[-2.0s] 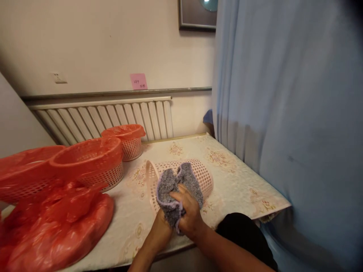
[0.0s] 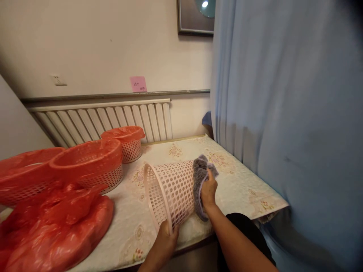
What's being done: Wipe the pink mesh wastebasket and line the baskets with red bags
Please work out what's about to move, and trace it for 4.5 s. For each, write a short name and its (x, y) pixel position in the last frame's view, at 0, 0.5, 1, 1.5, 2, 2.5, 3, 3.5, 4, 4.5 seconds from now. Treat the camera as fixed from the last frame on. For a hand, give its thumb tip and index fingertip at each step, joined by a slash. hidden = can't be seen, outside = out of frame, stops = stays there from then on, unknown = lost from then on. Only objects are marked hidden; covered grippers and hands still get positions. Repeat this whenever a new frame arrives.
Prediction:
pink mesh wastebasket: (172, 193) (175, 189) (175, 197) (172, 193) (173, 193) (171, 192) (169, 192) (169, 195) (163, 193) (166, 195)
gray cleaning cloth with purple trim: (201, 184) (178, 197) (205, 186) (192, 186) (185, 190) (203, 184) (176, 197) (203, 182) (183, 193) (178, 195)
left hand: (181, 222)/(184, 216) (183, 220)/(187, 215) (192, 241)/(195, 231) (179, 204)/(180, 193) (184, 221)/(187, 210) (179, 213)/(178, 199) (181, 211)/(184, 204) (183, 233)/(186, 216) (177, 210)/(180, 200) (179, 222)/(184, 210)
right hand: (205, 176)/(203, 168) (176, 200)/(171, 191) (205, 171)/(203, 167) (195, 183)/(191, 176) (187, 183)/(181, 176) (203, 173)/(203, 169) (176, 203)/(169, 194) (206, 170)/(202, 170) (186, 190)/(180, 183) (181, 192)/(174, 182)

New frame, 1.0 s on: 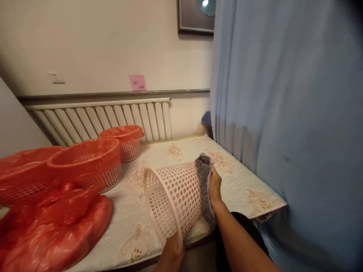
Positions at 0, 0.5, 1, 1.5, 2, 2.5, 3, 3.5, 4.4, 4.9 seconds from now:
pink mesh wastebasket: (174, 196) (171, 193) (173, 192) (170, 192) (169, 191) (169, 194) (163, 193) (165, 194) (164, 193) (163, 191)
gray cleaning cloth with purple trim: (205, 185) (191, 185) (184, 189) (202, 183) (175, 196) (203, 181) (182, 193) (177, 194) (192, 189) (173, 201)
left hand: (192, 240)/(195, 230) (179, 203)/(179, 192) (184, 220)/(186, 210) (178, 212)/(178, 199) (181, 210)/(184, 204) (182, 232)/(186, 216) (177, 210)/(180, 200) (179, 221)/(184, 210) (177, 212)/(179, 199) (175, 207)/(178, 202)
right hand: (205, 170)/(203, 166) (195, 183)/(191, 175) (187, 182)/(180, 175) (203, 173)/(202, 169) (175, 202)/(169, 193) (206, 169)/(202, 169) (185, 189)/(180, 182) (180, 191)/(174, 181) (197, 177)/(193, 173) (169, 207)/(164, 195)

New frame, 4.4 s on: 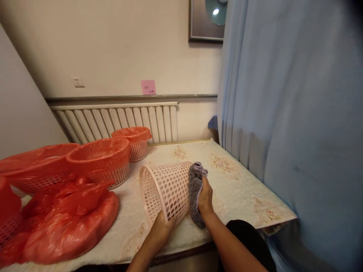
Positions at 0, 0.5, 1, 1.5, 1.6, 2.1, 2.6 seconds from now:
gray cleaning cloth with purple trim: (196, 191) (177, 201) (177, 201) (177, 200) (176, 202) (193, 190) (194, 191)
left hand: (180, 212)/(183, 200) (178, 208)/(182, 203) (176, 224)/(185, 209) (177, 213)/(183, 207) (178, 212)/(183, 210) (177, 231)/(187, 214) (180, 212)/(182, 201)
right hand: (201, 180)/(197, 176) (173, 207)/(169, 195) unknown

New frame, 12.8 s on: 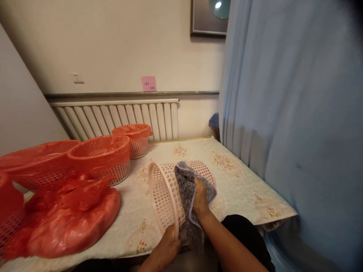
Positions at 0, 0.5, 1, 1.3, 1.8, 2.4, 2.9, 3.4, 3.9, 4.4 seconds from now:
pink mesh wastebasket: (179, 195) (178, 190) (178, 188) (179, 192) (178, 189) (174, 186) (177, 190) (175, 195) (175, 189) (173, 190)
gray cleaning cloth with purple trim: (190, 197) (208, 188) (182, 200) (184, 198) (185, 198) (202, 190) (182, 203) (199, 196) (187, 198) (202, 187)
left hand: (184, 238)/(194, 225) (176, 235)/(190, 215) (184, 219)/(190, 215) (190, 230)/(195, 217) (183, 212)/(186, 197) (180, 213)/(185, 195) (186, 224)/(192, 214) (184, 242)/(198, 222) (186, 213)/(188, 199) (180, 223)/(188, 207)
right hand: (192, 180)/(185, 173) (213, 176)/(212, 175) (181, 196)/(174, 187) (184, 188)/(176, 178) (183, 189)/(177, 180) (207, 179)/(206, 179) (183, 200)/(179, 195) (202, 181)/(199, 178) (187, 193)/(183, 185) (208, 173)/(205, 174)

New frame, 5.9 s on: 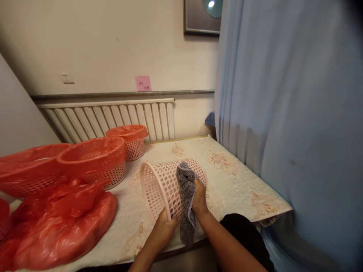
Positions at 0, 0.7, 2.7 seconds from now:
gray cleaning cloth with purple trim: (187, 196) (175, 202) (176, 206)
left hand: (181, 211)/(184, 199) (177, 205)/(180, 196) (187, 226)/(190, 223)
right hand: (190, 182)/(186, 176) (177, 197)/(170, 191) (180, 195)/(171, 184)

